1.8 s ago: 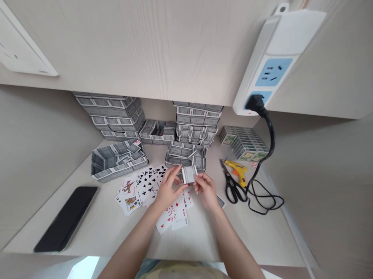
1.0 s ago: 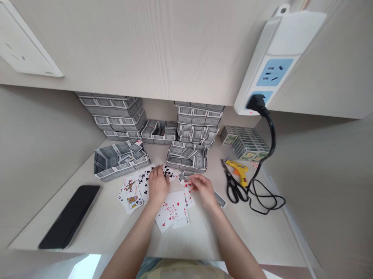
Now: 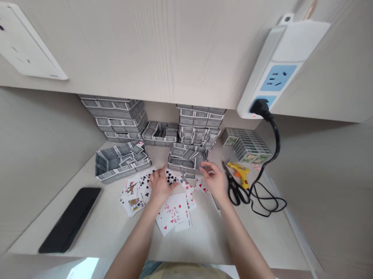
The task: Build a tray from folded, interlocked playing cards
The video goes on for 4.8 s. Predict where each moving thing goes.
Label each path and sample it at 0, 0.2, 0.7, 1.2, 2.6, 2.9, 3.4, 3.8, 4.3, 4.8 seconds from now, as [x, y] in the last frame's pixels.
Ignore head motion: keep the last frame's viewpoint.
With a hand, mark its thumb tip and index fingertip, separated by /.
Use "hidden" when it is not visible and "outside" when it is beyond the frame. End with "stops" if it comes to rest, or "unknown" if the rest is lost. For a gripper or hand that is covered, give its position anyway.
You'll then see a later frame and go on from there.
clubs playing card: [172, 178] [171, 177] [167, 177] [167, 174] [180, 180] [183, 179] [209, 165] [211, 164] [207, 163] [196, 171]
folded grey-backed card sleeve: hidden hidden [200, 158] [194, 178] [194, 180] [196, 180] [221, 172] [223, 172] [220, 170] [207, 175]
folded grey-backed card sleeve: hidden hidden hidden hidden hidden hidden hidden hidden [194, 155] [185, 167]
left hand: [176, 182]/[165, 166] [175, 182]/[166, 166] [168, 176]/[163, 167] [162, 169]/[163, 171] [178, 176]/[178, 181] [180, 178]/[181, 179] [199, 159]/[203, 155] [202, 157]/[200, 158] [193, 152]/[193, 154] [183, 164]/[182, 163]
right hand: [202, 168]/[202, 164] [199, 167]/[198, 155] [204, 158]/[207, 158] [196, 181]/[196, 178] [191, 184]/[191, 180] [194, 181]/[194, 180] [221, 171]/[219, 173] [223, 171]/[220, 172] [220, 171]/[217, 172] [206, 175]/[204, 176]

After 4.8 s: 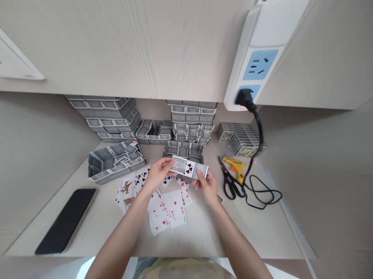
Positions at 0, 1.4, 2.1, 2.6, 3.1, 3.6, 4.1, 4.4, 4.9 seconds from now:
clubs playing card: [189, 168] [180, 175] [183, 180] hidden hidden hidden hidden hidden hidden
folded grey-backed card sleeve: [200, 171] [194, 175] [191, 178] [191, 175] [189, 177] [173, 183] [178, 186] stops
folded grey-backed card sleeve: [178, 164] [168, 173] [175, 180] [178, 178] [178, 180] [165, 196] [171, 198] stops
left hand: [175, 162]/[175, 161] [168, 167]/[169, 163] [177, 175]/[179, 171] [183, 182]/[180, 170] [184, 186]/[180, 174] [170, 188]/[170, 189] [165, 183]/[158, 167] [165, 184]/[159, 172] [162, 176]/[159, 182]
right hand: [199, 171]/[198, 172] [192, 177]/[193, 178] [189, 179]/[188, 177] [192, 177]/[191, 176] [190, 178]/[188, 177] [185, 176]/[184, 181] [196, 164]/[193, 163] [198, 154]/[194, 151] [198, 150]/[194, 150]

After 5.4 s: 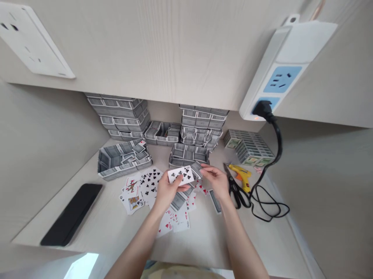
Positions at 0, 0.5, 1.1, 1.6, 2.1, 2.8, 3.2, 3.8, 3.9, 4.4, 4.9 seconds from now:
clubs playing card: [181, 175] [179, 179] [180, 183] [182, 186] [182, 186] [181, 189] [201, 170] [212, 162] [212, 162] [211, 163] [209, 164]
folded grey-backed card sleeve: [197, 168] [198, 176] [200, 179] [198, 182] [198, 182] [193, 187] [211, 176] [220, 173] stops
left hand: [183, 174]/[179, 173] [182, 178]/[176, 172] [180, 187]/[183, 185] [179, 186]/[185, 189] [179, 186]/[184, 189] [183, 188]/[188, 192] [187, 165]/[192, 159] [204, 169]/[203, 162] [204, 167]/[202, 161] [196, 154]/[194, 158] [198, 158]/[195, 162]
right hand: [202, 172]/[203, 170] [202, 177]/[204, 165] [204, 176]/[203, 172] [202, 178]/[199, 171] [201, 178]/[198, 170] [191, 187]/[189, 180] [211, 174]/[212, 169] [214, 174]/[224, 167] [214, 174]/[225, 167] [215, 173]/[223, 168] [213, 173]/[220, 167]

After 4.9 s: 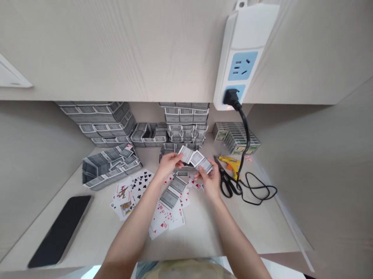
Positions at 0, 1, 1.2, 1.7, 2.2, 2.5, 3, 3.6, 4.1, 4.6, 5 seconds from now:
folded grey-backed card sleeve: [206, 166] [195, 172] [194, 172] [193, 174] [192, 172] [191, 176] [188, 177] [185, 177] [185, 182] [184, 183] [175, 180]
folded grey-backed card sleeve: [185, 154] [182, 168] [179, 169] [179, 172] [177, 172] [174, 178] [174, 181] [170, 180] [167, 184] [167, 185] [161, 187]
left hand: [185, 155]/[183, 159] [184, 166]/[184, 167] [180, 168]/[179, 169] [182, 172]/[179, 173] [182, 182]/[175, 165] [179, 188]/[175, 168] [178, 190]/[174, 175] [174, 190]/[170, 172] [175, 194]/[171, 176] [175, 195]/[171, 177] [167, 192]/[160, 178]
right hand: [201, 168]/[207, 161] [194, 172]/[195, 165] [192, 173]/[192, 165] [191, 175]/[192, 167] [190, 177]/[194, 161] [188, 178]/[190, 165] [184, 180]/[189, 164] [188, 177]/[188, 169] [181, 195]/[182, 174] [180, 195]/[181, 175] [180, 193]/[182, 171]

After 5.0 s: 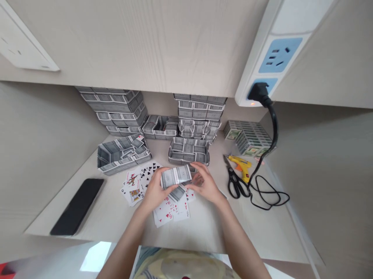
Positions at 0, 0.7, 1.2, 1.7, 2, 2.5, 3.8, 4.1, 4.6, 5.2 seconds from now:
folded grey-backed card sleeve: [184, 174] [185, 181] [190, 175] [188, 177] [186, 184] [188, 188] [187, 193] [188, 190] [186, 185] [184, 186]
folded grey-backed card sleeve: [169, 178] [178, 191] [179, 181] [174, 180] [172, 182] [174, 186] hidden [178, 189] [174, 186] [172, 187]
clubs playing card: hidden hidden hidden hidden [154, 169] [157, 168] [173, 177] [197, 176] [205, 184] [202, 184]
left hand: [175, 184]/[169, 170] [184, 197]/[178, 178] [178, 188]/[179, 168] [173, 183]/[175, 174] [171, 182]/[172, 174] [159, 175]/[154, 165] [173, 189]/[170, 168] [184, 201]/[184, 177] [182, 196]/[182, 179] [179, 196]/[180, 179]
right hand: [188, 186]/[191, 165] [192, 177]/[190, 174] [190, 178]/[191, 174] [189, 180]/[189, 173] [191, 177]/[190, 173] [195, 175]/[193, 172] [176, 177]/[176, 180] [196, 175]/[197, 176] [200, 193]/[203, 176] [197, 195]/[197, 175]

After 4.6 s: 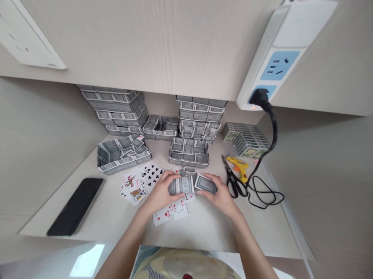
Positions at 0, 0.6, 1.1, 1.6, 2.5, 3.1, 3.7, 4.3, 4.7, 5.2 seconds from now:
folded grey-backed card sleeve: [187, 184] [185, 185] [185, 186] [185, 186] [186, 177] [191, 185] [205, 183] [218, 187] [210, 186] [205, 184]
folded grey-backed card sleeve: [175, 186] [172, 187] [172, 187] [170, 187] [174, 181] [181, 187] [191, 184] [204, 185] [195, 185] [192, 180]
clubs playing card: [206, 184] [203, 184] [202, 187] [202, 187] [197, 174] hidden hidden hidden hidden hidden
left hand: [183, 195]/[183, 179] [180, 195]/[180, 179] [179, 196]/[181, 179] [180, 196]/[181, 179] [181, 186]/[181, 172] [188, 194]/[188, 178] [191, 196]/[187, 168] [167, 176]/[162, 164] [163, 175]/[161, 166] [152, 170]/[154, 165]
right hand: [200, 192]/[203, 176] [197, 194]/[197, 175] [199, 198]/[195, 179] [198, 198]/[195, 180] [197, 185]/[204, 168] [195, 182]/[191, 182] [210, 178]/[207, 182] [222, 183]/[218, 186] [214, 182]/[209, 184] [210, 183]/[206, 185]

